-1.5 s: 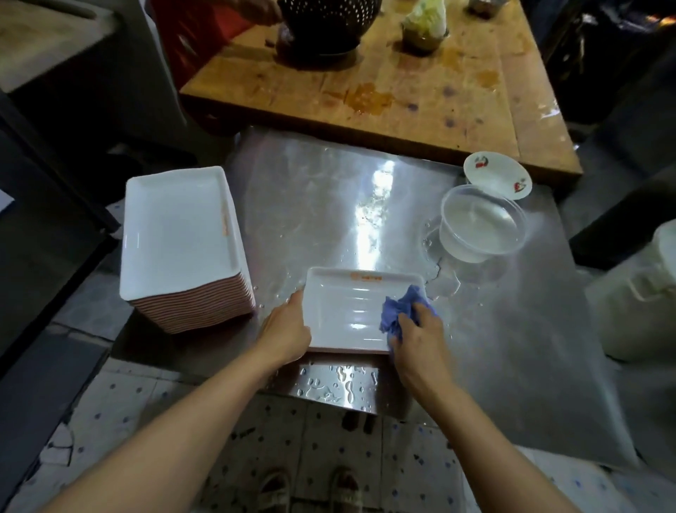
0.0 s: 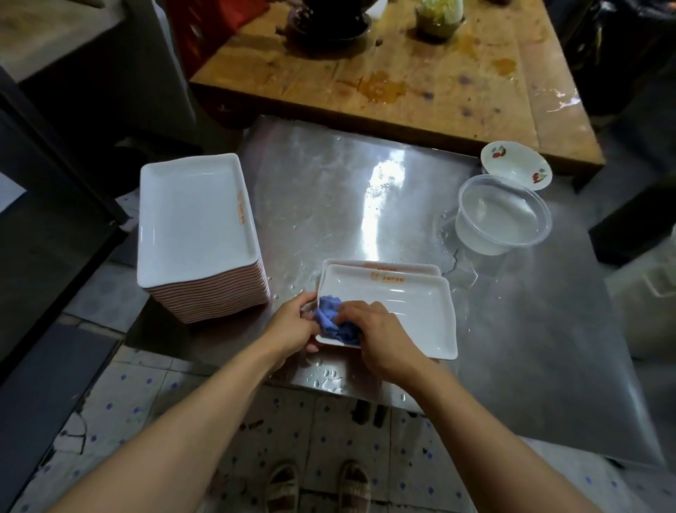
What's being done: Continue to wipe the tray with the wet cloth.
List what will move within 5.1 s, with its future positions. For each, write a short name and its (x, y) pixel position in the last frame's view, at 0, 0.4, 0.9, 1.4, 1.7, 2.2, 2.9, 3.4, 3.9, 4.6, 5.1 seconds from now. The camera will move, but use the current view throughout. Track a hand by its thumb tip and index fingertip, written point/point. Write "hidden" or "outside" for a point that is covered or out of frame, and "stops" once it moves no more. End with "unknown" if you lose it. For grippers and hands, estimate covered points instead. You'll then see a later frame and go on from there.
blue cloth: (334, 319) (332, 314) (423, 317) (364, 288) (339, 315) (429, 321) (472, 319) (493, 312) (471, 216) (446, 196) (468, 283)
white and red rectangular tray: (387, 311) (387, 301) (386, 302) (387, 300) (386, 300) (391, 304) (393, 304) (409, 296) (391, 269) (406, 292) (443, 230)
left hand: (322, 325)/(327, 292) (316, 319)/(323, 297) (315, 320)/(328, 276) (315, 325)/(330, 275) (319, 322)/(333, 277) (309, 321)/(329, 278) (374, 329)/(393, 297) (384, 317)/(411, 303) (358, 246)/(368, 220) (362, 235)/(373, 207) (379, 197)/(385, 167)
right hand: (349, 332)/(331, 320) (348, 331)/(328, 317) (430, 337)/(418, 321) (372, 305)/(360, 281) (349, 333)/(328, 323) (434, 340)/(418, 321) (489, 333)/(475, 317) (504, 324)/(494, 305) (472, 221)/(473, 188) (468, 166)/(458, 132) (463, 246)/(490, 189)

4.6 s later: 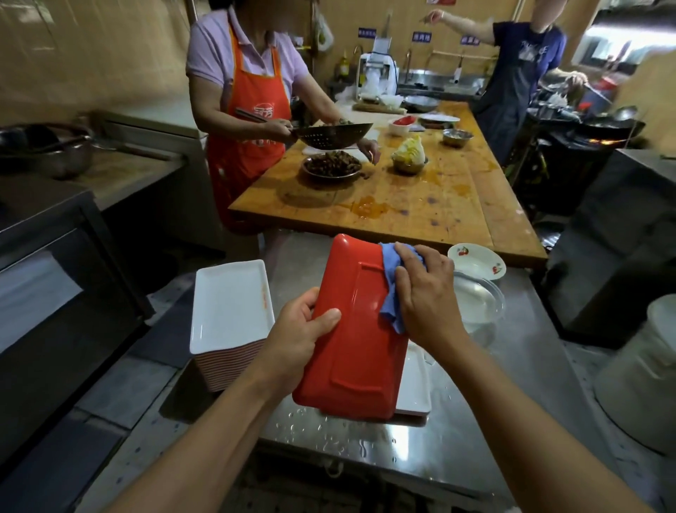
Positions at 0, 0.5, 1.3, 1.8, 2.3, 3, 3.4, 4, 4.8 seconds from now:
blue cloth: (394, 283) (412, 337) (468, 332) (395, 260) (461, 296) (458, 302) (356, 306) (377, 273) (345, 316)
white and red rectangular tray: (356, 327) (373, 299) (394, 322) (405, 314) (384, 294) (390, 287) (395, 284) (322, 305) (228, 273)
left hand: (341, 306)/(348, 290) (352, 284)/(355, 268) (387, 303)/(396, 262) (389, 291)/(389, 247) (357, 283)/(359, 252) (353, 273)/(357, 275) (345, 274)/(371, 287) (279, 284)/(290, 278) (222, 277)/(223, 265)
right hand: (401, 266)/(398, 247) (405, 313)/(418, 279) (442, 334)/(441, 293) (391, 250)/(381, 212) (456, 284)/(448, 251) (456, 309)/(458, 276) (356, 324)/(353, 294) (374, 275)/(379, 248) (338, 288)/(333, 302)

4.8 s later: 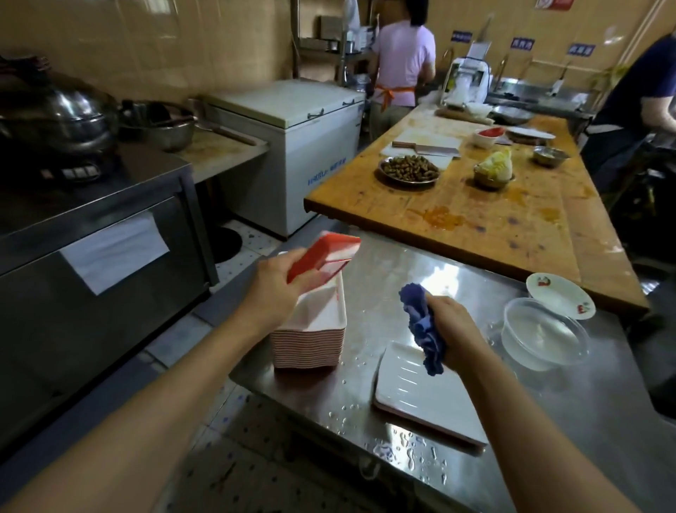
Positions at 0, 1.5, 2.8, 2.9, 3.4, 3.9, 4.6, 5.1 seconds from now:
blue cloth: (423, 326) (402, 327) (426, 343) (434, 348) (487, 393) (459, 399) (389, 360) (387, 393)
white and red rectangular tray: (320, 261) (280, 283) (308, 287) stops
white and red rectangular tray: (431, 393) (431, 393) (431, 393) (431, 393) (431, 393) (434, 377) stops
left hand: (319, 265)/(320, 254) (283, 322)/(290, 305) (320, 325)/(320, 302) (330, 330)/(325, 299) (386, 378)/(380, 352) (373, 386)/(383, 360) (376, 389)/(385, 358) (371, 393)/(392, 367)
right hand: (420, 296)/(412, 309) (399, 324)/(402, 297) (422, 339)/(425, 319) (431, 343)/(436, 323) (479, 390)/(499, 384) (466, 398)/(459, 393) (395, 358)/(393, 348) (396, 397)/(386, 394)

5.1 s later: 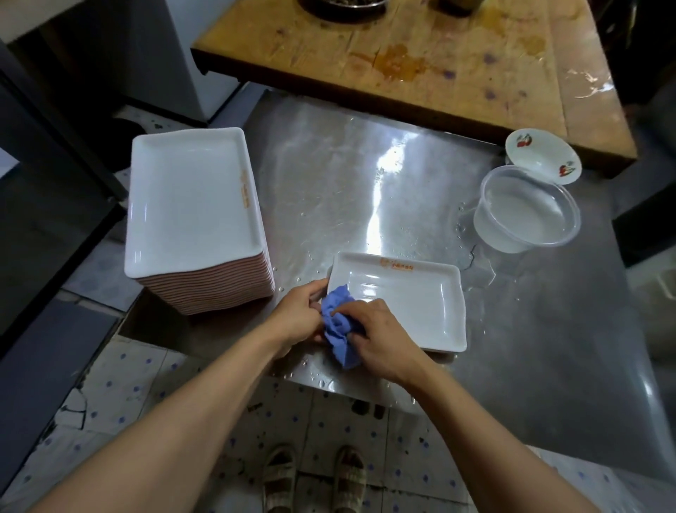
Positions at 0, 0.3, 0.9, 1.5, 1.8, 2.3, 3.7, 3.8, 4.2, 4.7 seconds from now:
blue cloth: (339, 324) (353, 335) (433, 314) (408, 283) (350, 301) (435, 337) (529, 292) (535, 258) (469, 207) (533, 187)
white and red rectangular tray: (395, 301) (395, 302) (391, 300) (395, 300) (396, 301) (393, 301) (419, 264) (410, 265) (404, 290) (416, 268)
left hand: (322, 321)/(344, 285) (335, 307)/(339, 278) (324, 304)/(344, 275) (328, 305)/(340, 272) (333, 302)/(343, 272) (324, 307)/(333, 281) (401, 268)/(406, 269) (398, 265)/(415, 264) (393, 268)/(417, 256) (392, 235)/(417, 216)
right hand: (352, 327)/(338, 323) (360, 339)/(345, 323) (450, 309)/(455, 275) (403, 280)/(405, 274) (355, 311)/(346, 294) (437, 348)/(431, 332) (547, 308)/(540, 268) (552, 276)/(552, 233) (481, 192)/(472, 154) (539, 175)/(550, 140)

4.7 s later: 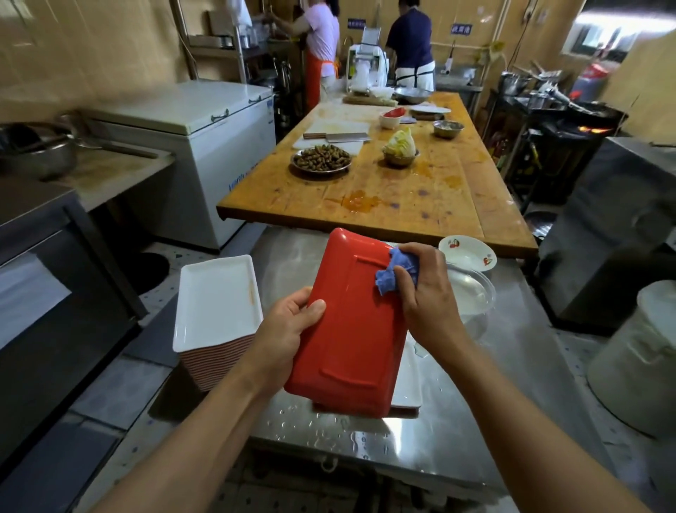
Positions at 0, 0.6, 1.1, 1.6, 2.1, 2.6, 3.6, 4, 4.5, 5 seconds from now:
blue cloth: (397, 272) (416, 340) (455, 337) (384, 263) (432, 277) (438, 300) (365, 299) (348, 288) (332, 309) (347, 321)
white and red rectangular tray: (350, 322) (370, 297) (385, 318) (387, 321) (371, 292) (383, 291) (309, 313) (235, 272) (209, 300) (217, 302)
left hand: (326, 300)/(340, 290) (337, 282)/(349, 273) (374, 289)/(368, 244) (373, 306)/(371, 266) (332, 278)/(333, 262) (344, 275)/(345, 273) (261, 297)/(272, 287) (191, 266)/(199, 250) (210, 320)/(222, 311) (226, 340)/(232, 322)
right hand: (396, 266)/(399, 250) (407, 336)/(417, 315) (441, 350)/(448, 318) (379, 270)/(385, 236) (430, 280)/(429, 256) (426, 329)/(429, 294) (364, 292)/(366, 285) (343, 280)/(350, 274) (327, 290)/(330, 291) (341, 302)/(346, 301)

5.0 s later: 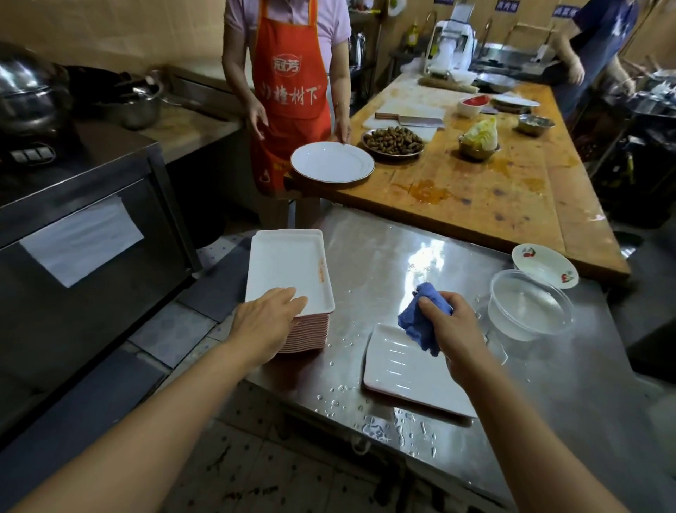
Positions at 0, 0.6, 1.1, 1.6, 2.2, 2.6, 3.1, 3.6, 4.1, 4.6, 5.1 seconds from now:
blue cloth: (424, 317) (456, 332) (448, 378) (454, 364) (383, 334) (379, 358) (408, 384) (451, 361) (383, 359) (428, 381) (490, 387)
white and red rectangular tray: (418, 371) (418, 371) (418, 371) (421, 358) (422, 359) (419, 361) (422, 362) (423, 362) (424, 362) (426, 363) (438, 366)
left hand: (296, 311)/(302, 295) (350, 332)/(354, 303) (371, 362)/(365, 341) (364, 361)/(365, 342) (367, 363)/(367, 343) (359, 367)/(371, 344) (365, 362)/(372, 344) (366, 362)/(378, 342) (368, 359)/(379, 345) (362, 360)/(375, 348) (404, 364)/(403, 338)
right hand: (420, 297)/(425, 296) (458, 324)/(464, 315) (451, 385)/(456, 371) (463, 375)/(461, 368) (389, 338)/(391, 334) (383, 367)/(383, 363) (408, 384)/(416, 388) (464, 364)/(463, 357) (386, 374)/(376, 359) (431, 391)/(422, 382) (499, 398)/(492, 389)

